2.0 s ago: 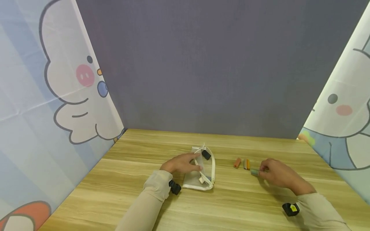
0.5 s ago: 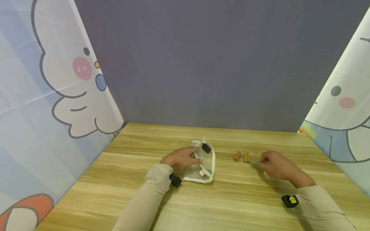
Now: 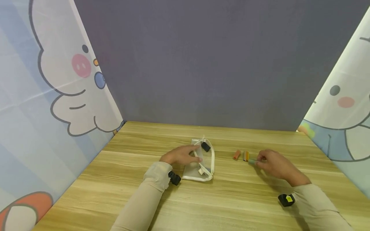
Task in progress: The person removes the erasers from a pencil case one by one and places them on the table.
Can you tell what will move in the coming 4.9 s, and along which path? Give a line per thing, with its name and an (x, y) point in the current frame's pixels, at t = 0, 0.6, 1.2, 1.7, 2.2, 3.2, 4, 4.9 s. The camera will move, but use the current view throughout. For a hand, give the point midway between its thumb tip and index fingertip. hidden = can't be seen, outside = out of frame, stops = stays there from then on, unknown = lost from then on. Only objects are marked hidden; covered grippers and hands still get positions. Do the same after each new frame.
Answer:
right hand: (260, 167) (260, 170) (259, 173) (260, 173) (259, 172) (259, 171) (257, 167) (249, 161)

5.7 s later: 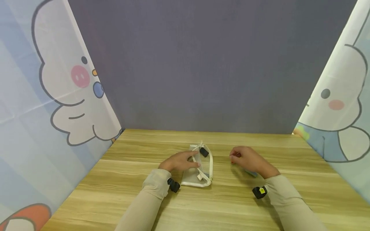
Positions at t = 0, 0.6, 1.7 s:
right hand: (231, 161) (223, 161) (213, 161)

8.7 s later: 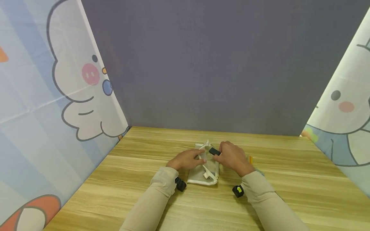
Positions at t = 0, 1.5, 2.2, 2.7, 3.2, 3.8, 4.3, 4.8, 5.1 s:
black eraser: (215, 152) (220, 155) (229, 154) (239, 158) (245, 159) (245, 163) (242, 166) stops
right hand: (219, 158) (226, 162) (236, 161) (244, 163) (252, 166) (252, 170) (250, 173) (250, 175) (250, 177)

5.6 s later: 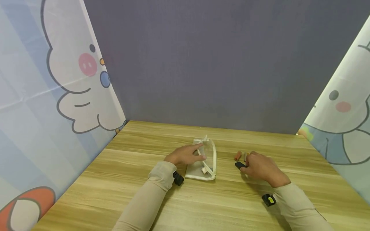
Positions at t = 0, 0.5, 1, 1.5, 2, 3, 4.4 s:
right hand: (249, 175) (249, 174) (249, 176) (246, 169) (242, 165) (227, 166) (211, 170)

